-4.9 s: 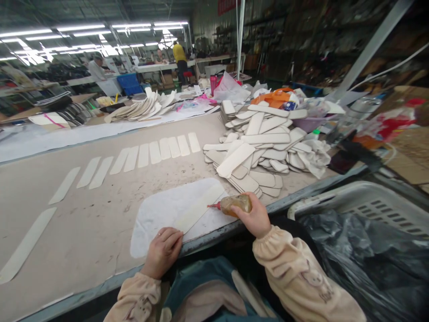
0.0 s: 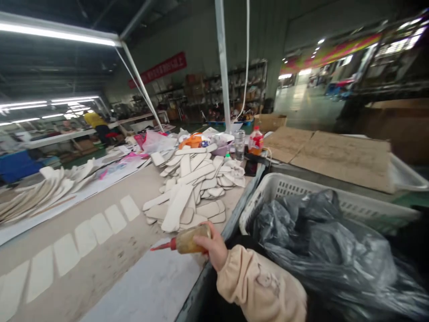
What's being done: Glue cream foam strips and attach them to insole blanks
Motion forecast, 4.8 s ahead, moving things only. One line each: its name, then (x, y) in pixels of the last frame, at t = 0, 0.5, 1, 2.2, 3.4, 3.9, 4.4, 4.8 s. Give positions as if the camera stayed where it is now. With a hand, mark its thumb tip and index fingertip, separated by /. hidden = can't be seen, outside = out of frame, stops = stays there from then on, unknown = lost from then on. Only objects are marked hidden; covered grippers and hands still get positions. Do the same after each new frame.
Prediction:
glue bottle with red nozzle: (191, 240) (208, 219) (213, 212) (207, 220) outside (174, 283) (194, 246) (158, 312)
cream foam strip: (177, 207) (177, 207) (177, 207) (177, 210) (149, 311) (151, 310) (154, 303) (151, 301)
right hand: (196, 238)/(200, 229) (217, 218)/(216, 217) (223, 211)/(220, 212) (213, 216)/(214, 219) outside/(158, 297) (174, 288)/(179, 264) (191, 249)/(199, 232) (160, 316)/(166, 284)

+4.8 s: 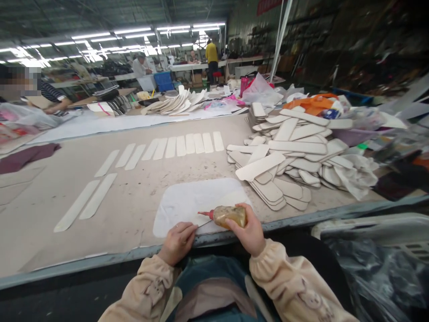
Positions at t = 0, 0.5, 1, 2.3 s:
glue bottle with red nozzle: (228, 216) (225, 223) (256, 208) (266, 197)
right hand: (230, 219)/(237, 207) (226, 226)/(232, 213) (257, 211)/(266, 202) (265, 197)/(275, 192)

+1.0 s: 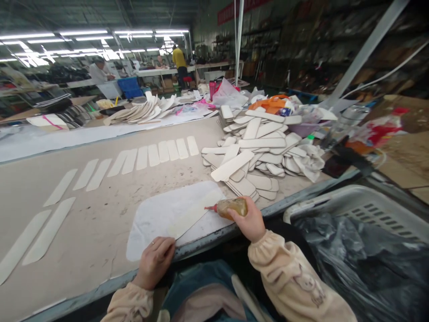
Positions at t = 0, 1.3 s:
glue bottle with red nozzle: (231, 207) (238, 195)
right hand: (231, 210)/(238, 200) (237, 195)/(246, 189)

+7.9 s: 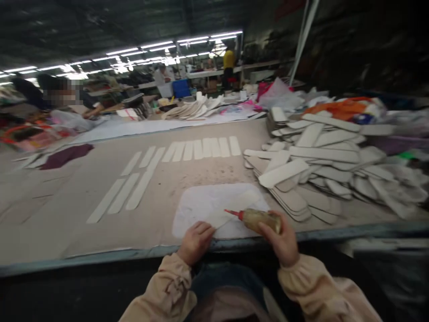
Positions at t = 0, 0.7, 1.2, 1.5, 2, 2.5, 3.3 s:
glue bottle with red nozzle: hidden (241, 222) (273, 208) (284, 203) (245, 223) (253, 227) (274, 214)
cream foam strip: (228, 211) (236, 206) (232, 211) (235, 208) (238, 206) (236, 207) (233, 209)

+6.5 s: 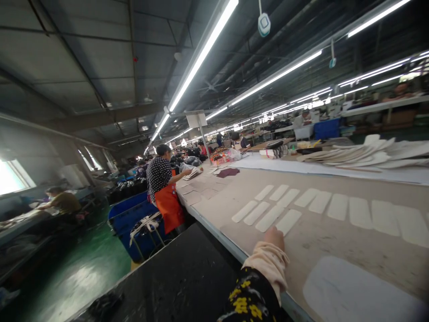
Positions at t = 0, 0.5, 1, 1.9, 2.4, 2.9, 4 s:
left hand: (285, 241)/(281, 238) (295, 238)/(288, 233) outside unknown

